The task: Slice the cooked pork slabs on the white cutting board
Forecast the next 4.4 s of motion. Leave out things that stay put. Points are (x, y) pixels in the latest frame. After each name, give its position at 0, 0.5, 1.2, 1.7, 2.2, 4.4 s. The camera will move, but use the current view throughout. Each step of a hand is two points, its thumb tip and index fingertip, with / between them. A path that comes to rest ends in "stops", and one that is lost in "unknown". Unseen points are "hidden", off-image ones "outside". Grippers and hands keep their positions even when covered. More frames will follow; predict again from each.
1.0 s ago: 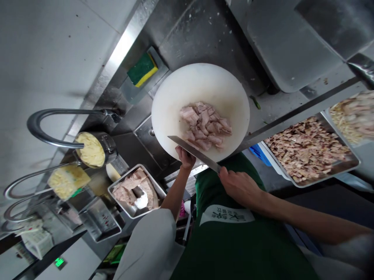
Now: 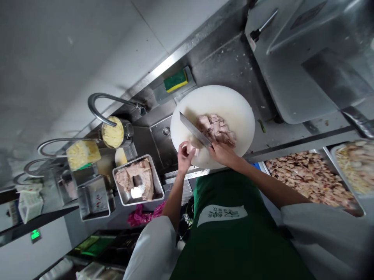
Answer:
steel cleaver with black handle: (198, 133) (194, 142) (196, 141) (198, 140) (195, 143) (201, 157)
small cooked pork slab: (191, 149) (190, 149) (190, 147) (194, 149) (194, 154) (192, 157)
left hand: (194, 149)/(189, 143) (194, 150)/(190, 146) (190, 146)/(188, 144) (197, 154)/(195, 151) stops
right hand: (211, 147)/(213, 147) (209, 158)/(212, 157) (211, 159)/(215, 156) (212, 157)/(216, 156) (211, 163)/(214, 161) (221, 180)/(222, 182)

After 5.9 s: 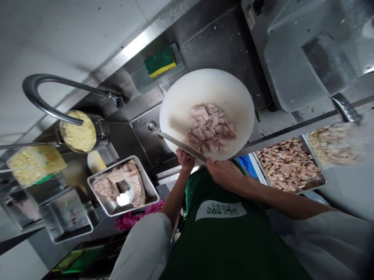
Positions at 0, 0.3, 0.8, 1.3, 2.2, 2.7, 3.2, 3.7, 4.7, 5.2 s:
steel cleaver with black handle: (184, 147) (195, 153) (189, 150) (194, 151) (192, 130) (195, 142) (211, 138) (206, 149) (203, 143) (188, 150)
small cooked pork slab: (188, 156) (188, 155) (187, 155) (189, 155) (193, 154) (180, 160) (185, 150) (191, 149) (189, 151) (187, 155)
left hand: (192, 151)/(191, 151) (192, 151)/(191, 150) (191, 152)/(190, 150) (192, 152)/(191, 150) (188, 155)/(185, 153) (184, 162)/(177, 154) (188, 151)/(187, 144) (194, 156)/(197, 149) (191, 156)/(188, 153) (190, 157)/(190, 153)
right hand: (212, 165)/(211, 164) (223, 176)/(224, 177) (220, 172)/(217, 172) (218, 169)/(216, 170) (208, 149)/(211, 149) (215, 159)/(218, 160) (230, 157)/(233, 157) (227, 166)/(229, 164) (221, 162)/(224, 160) (208, 169)/(213, 169)

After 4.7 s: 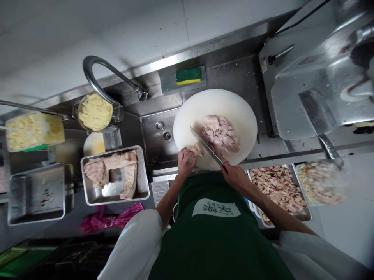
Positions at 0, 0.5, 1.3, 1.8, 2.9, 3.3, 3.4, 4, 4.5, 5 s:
steel cleaver with black handle: (208, 147) (193, 150) (203, 144) (190, 137) (195, 145) (192, 141) (194, 145) (197, 146) (190, 139) (196, 145)
left hand: (195, 156)/(193, 153) (194, 157)/(195, 153) (198, 152)/(200, 149) (198, 152)/(200, 151) (197, 153)/(199, 151) stops
right hand: (222, 167)/(223, 167) (209, 172)/(212, 173) (215, 163)/(218, 162) (206, 157)/(208, 152) (207, 160)/(209, 161) (205, 159)/(208, 159) (206, 161)/(209, 162) (212, 165)/(215, 166) (206, 159)/(208, 158) (210, 162)/(213, 163)

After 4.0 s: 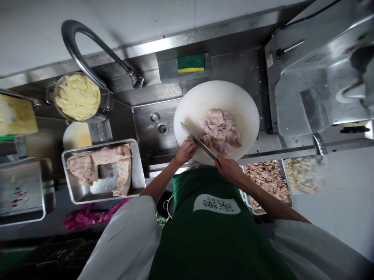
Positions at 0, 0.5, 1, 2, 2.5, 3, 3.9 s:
steel cleaver with black handle: (199, 142) (192, 135) (198, 141) (192, 150) (212, 139) (213, 137) (208, 140)
cooked pork chunk: hidden hidden hidden hidden (189, 143) (198, 136) (201, 143)
right hand: (215, 162)/(217, 162) (208, 155)/(209, 154) (213, 159)/(214, 159) (211, 165)/(211, 164) (225, 158)/(226, 159) (227, 156)/(229, 157) (221, 160)/(223, 159)

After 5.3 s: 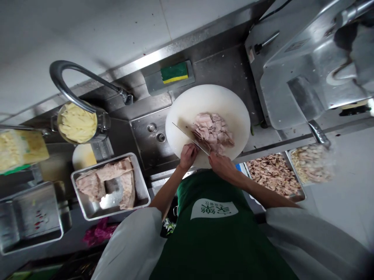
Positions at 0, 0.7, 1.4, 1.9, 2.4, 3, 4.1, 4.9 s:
steel cleaver with black handle: (192, 139) (199, 150) (185, 137) (183, 136) (190, 138) (197, 141) (199, 159) (190, 151)
cooked pork chunk: (195, 148) (194, 149) (193, 149) (193, 148) (192, 149) (192, 149) (189, 158) (191, 156)
left hand: (196, 150)/(197, 147) (196, 150)/(197, 147) (195, 151)/(196, 148) (194, 151)/(195, 148) (194, 152)/(194, 148) (190, 156)/(194, 151) (195, 157)/(195, 157) (194, 157)/(196, 156)
right hand: (212, 161)/(212, 159) (217, 169)/(217, 169) (205, 157)/(205, 156) (202, 154)/(202, 154) unknown

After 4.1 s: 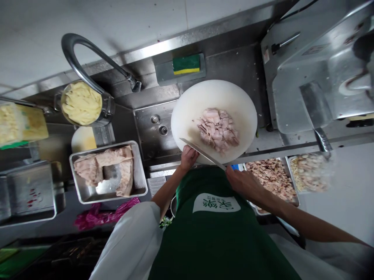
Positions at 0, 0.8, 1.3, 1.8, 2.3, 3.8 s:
steel cleaver with black handle: (203, 153) (195, 145) (187, 138) (194, 147) (199, 149) (197, 149)
right hand: (228, 174)/(229, 174) (217, 161)/(217, 161) (202, 152)/(203, 152) (216, 162)/(218, 163) (221, 166)/(222, 166) (218, 164)/(220, 165)

